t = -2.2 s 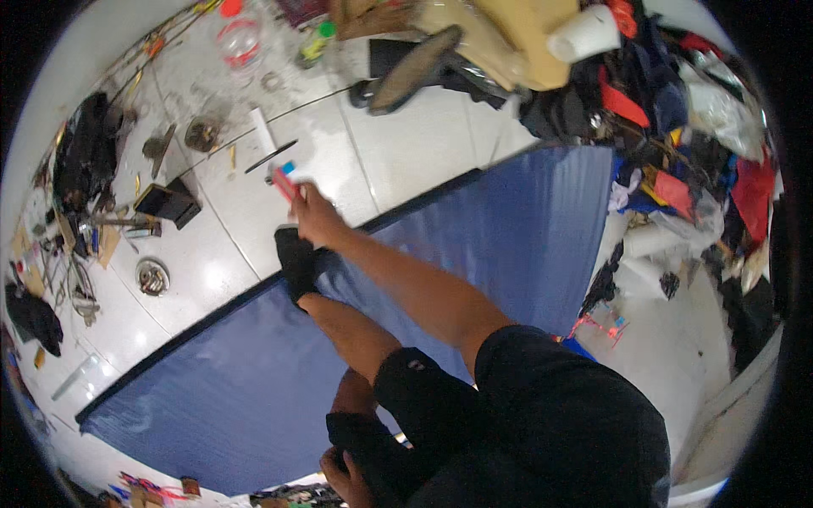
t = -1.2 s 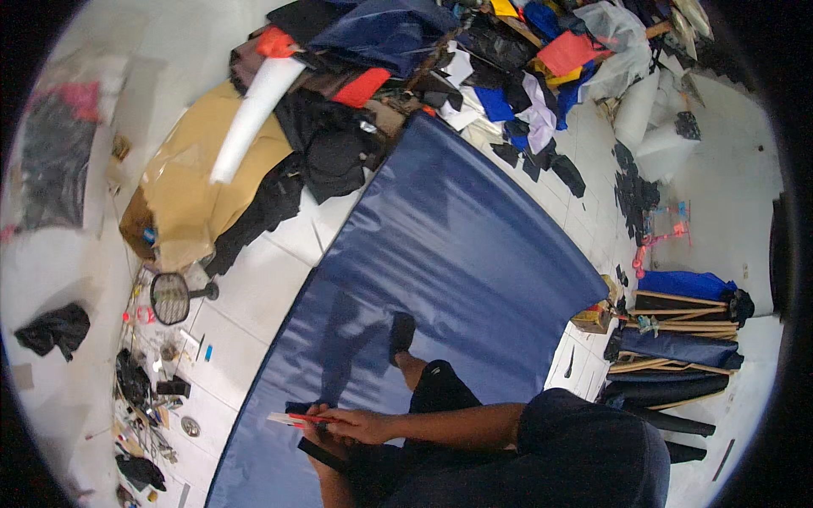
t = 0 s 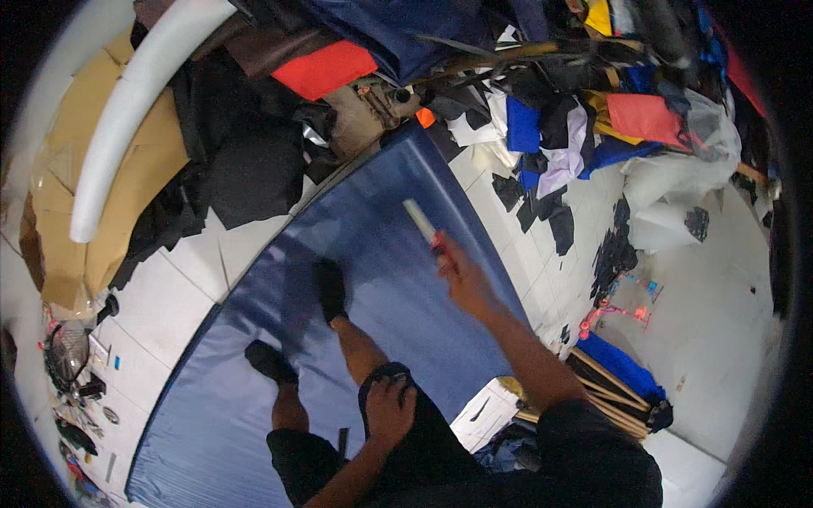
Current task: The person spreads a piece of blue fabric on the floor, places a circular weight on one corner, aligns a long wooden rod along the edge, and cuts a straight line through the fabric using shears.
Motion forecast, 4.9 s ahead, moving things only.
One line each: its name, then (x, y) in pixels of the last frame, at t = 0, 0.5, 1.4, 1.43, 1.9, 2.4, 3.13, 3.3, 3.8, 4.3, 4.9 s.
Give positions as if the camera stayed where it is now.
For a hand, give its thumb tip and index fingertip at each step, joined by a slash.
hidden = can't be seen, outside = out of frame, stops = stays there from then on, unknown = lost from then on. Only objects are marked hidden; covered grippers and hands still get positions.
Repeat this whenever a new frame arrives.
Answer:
red utility knife: (433, 236) (438, 135) (425, 127) (425, 127) (421, 124) (418, 128) (431, 136) (429, 129) (424, 117) (422, 118) (460, 114)
left hand: (410, 391)/(400, 381) (428, 368)/(417, 361) (425, 357)/(414, 351) (426, 356)/(415, 351) (426, 356)/(416, 351) (421, 351)/(411, 347) (422, 352)/(413, 347) (421, 355)/(412, 350) (415, 353)/(407, 346) (417, 351)/(407, 344) (392, 357)/(385, 348)
right hand: (442, 262)/(441, 237) (454, 155)/(443, 129) (448, 149)/(429, 129) (447, 149)/(429, 129) (440, 139)/(423, 122) (435, 138)/(415, 126) (441, 151)/(429, 130) (438, 140)/(420, 124) (446, 123)/(442, 131) (443, 128)/(448, 129) (463, 122)/(451, 109)

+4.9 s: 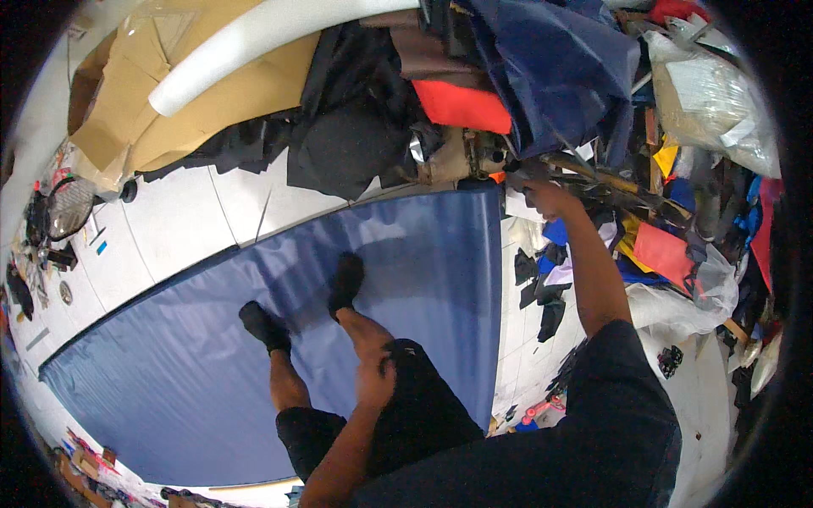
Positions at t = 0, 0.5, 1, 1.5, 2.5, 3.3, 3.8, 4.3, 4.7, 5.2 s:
red utility knife: (525, 188) (352, 353) (183, 432) (119, 358) (80, 265) stops
left hand: (392, 364)/(388, 354) (298, 445)/(292, 442) (266, 451)/(265, 447) (166, 421)/(160, 403) (90, 392)/(92, 382) (240, 502)/(246, 495) outside/(218, 502) (254, 487)/(253, 478) outside outside
right hand: (523, 194)/(517, 180) (369, 303)/(366, 307) (208, 391)/(207, 361) (144, 340)/(143, 322) (120, 280)/(119, 269) (69, 379)/(70, 373) (100, 461)/(97, 459) outside outside outside

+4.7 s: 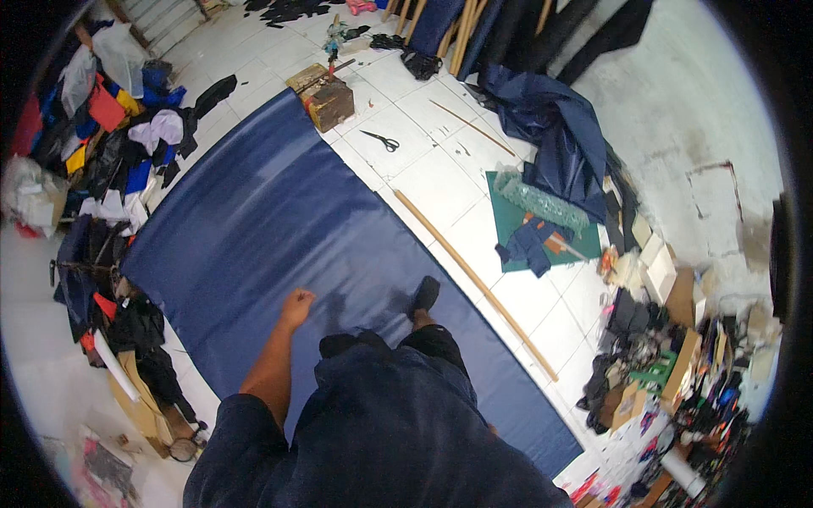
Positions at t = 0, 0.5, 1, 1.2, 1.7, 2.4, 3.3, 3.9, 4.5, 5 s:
large blue fabric sheet: (324, 273) (324, 273) (324, 273) (324, 273) (324, 273) (324, 273) (324, 273) (324, 273) (304, 271) (309, 288)
left hand: (309, 295)/(308, 298) (344, 326)/(340, 329) (323, 220)/(326, 225) (382, 225)/(387, 230) (492, 146)/(494, 149) (438, 273)/(440, 291) stops
right hand: (474, 423)/(467, 424) (523, 180)/(521, 182) (412, 154)/(407, 155) (420, 123)/(415, 127) (455, 84)/(457, 82) (366, 192)/(364, 200) (377, 192)/(371, 202) (381, 194)/(374, 205) (321, 151)/(326, 145) (318, 170)/(322, 168)

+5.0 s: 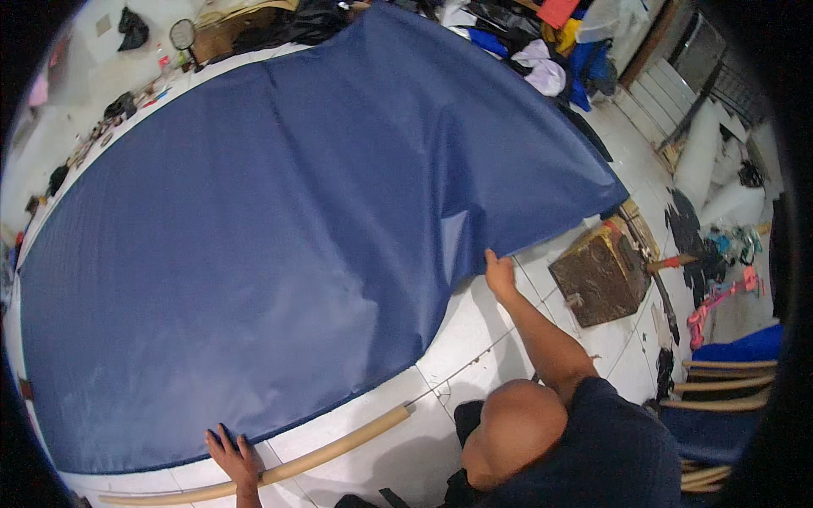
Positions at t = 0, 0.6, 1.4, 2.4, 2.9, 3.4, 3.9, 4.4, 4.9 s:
large blue fabric sheet: (286, 222) (271, 247) (190, 288) stops
long tan rod: (269, 476) (269, 476) (269, 476) (237, 479) (157, 420) (138, 314) (317, 190) (303, 188) (153, 360)
left hand: (239, 439)/(217, 427) (241, 437)/(220, 424) (239, 435)/(218, 421) (217, 476)/(212, 498) (176, 437)/(161, 441) (209, 430)/(182, 435) (208, 437)/(188, 454) (220, 442)/(195, 452) (218, 441)/(199, 448)
right hand: (487, 251)/(490, 264) (382, 289)/(411, 298) (440, 306)/(446, 283) (398, 409)/(382, 385) (298, 390)/(273, 369) (242, 347)/(230, 324) (432, 294)/(434, 267) (399, 302)/(405, 276) (315, 400)/(295, 377)

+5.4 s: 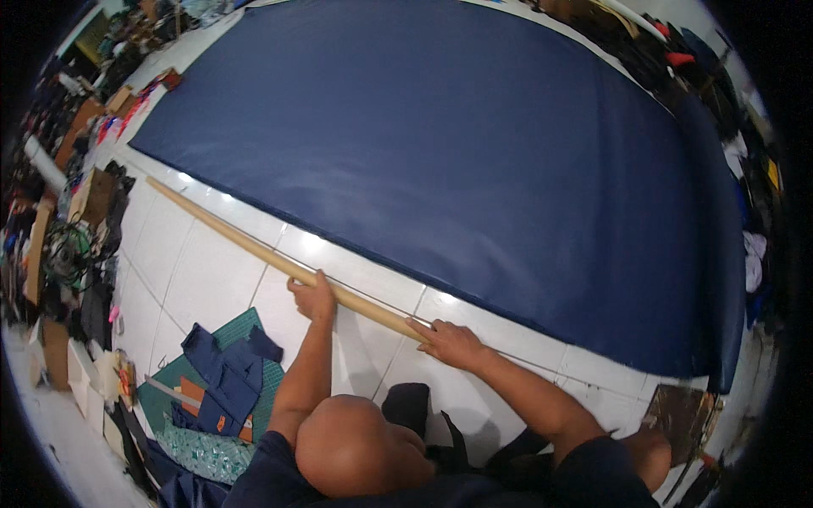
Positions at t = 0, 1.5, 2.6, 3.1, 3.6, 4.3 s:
large blue fabric sheet: (451, 146) (451, 146) (556, 228) (552, 227) stops
long tan rod: (282, 264) (324, 283) stops
black shears: hidden (589, 416) (572, 370) (567, 370) (562, 368) (564, 363)
left hand: (320, 269)/(289, 278) (542, 341)/(553, 329) (554, 335)/(558, 329) stops
right hand: (423, 347)/(412, 320) (547, 429)/(539, 435) (554, 386)/(544, 401) (547, 384)/(539, 398) (538, 385)/(536, 398) (544, 376)/(540, 387)

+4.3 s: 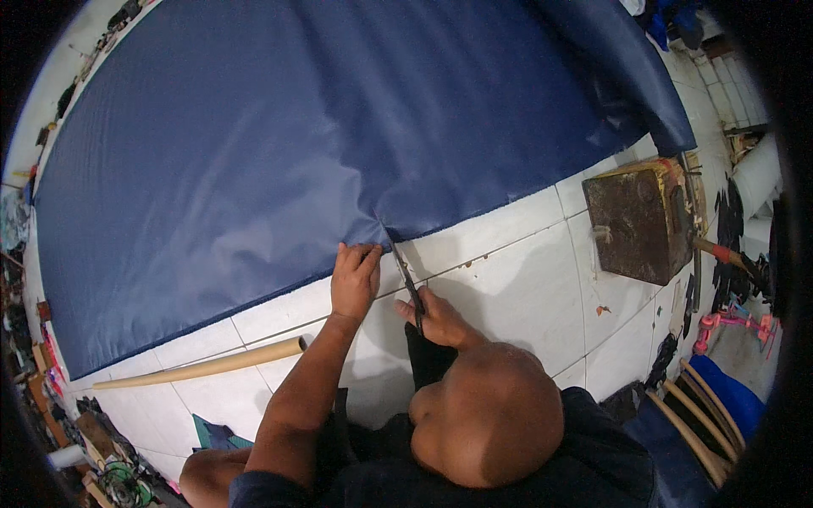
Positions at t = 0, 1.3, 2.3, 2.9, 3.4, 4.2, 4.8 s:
large blue fabric sheet: (305, 133) (300, 98) (313, 128) (315, 124) (309, 131) (304, 96) (304, 96)
black shears: (408, 278) (365, 183) (354, 150) (346, 131) (319, 74) (307, 41) (310, 50)
left hand: (375, 262)/(379, 248) (379, 285)/(377, 251) (389, 293)/(380, 256) (387, 291)/(383, 257) (387, 294)/(384, 260) (316, 93)/(284, 74) (331, 109)/(291, 91)
right hand: (398, 306)/(416, 308) (355, 201)/(373, 226) (342, 168)/(360, 196) (334, 149)/(353, 174) (306, 82)/(325, 104) (298, 53)/(310, 71) (303, 63)/(318, 75)

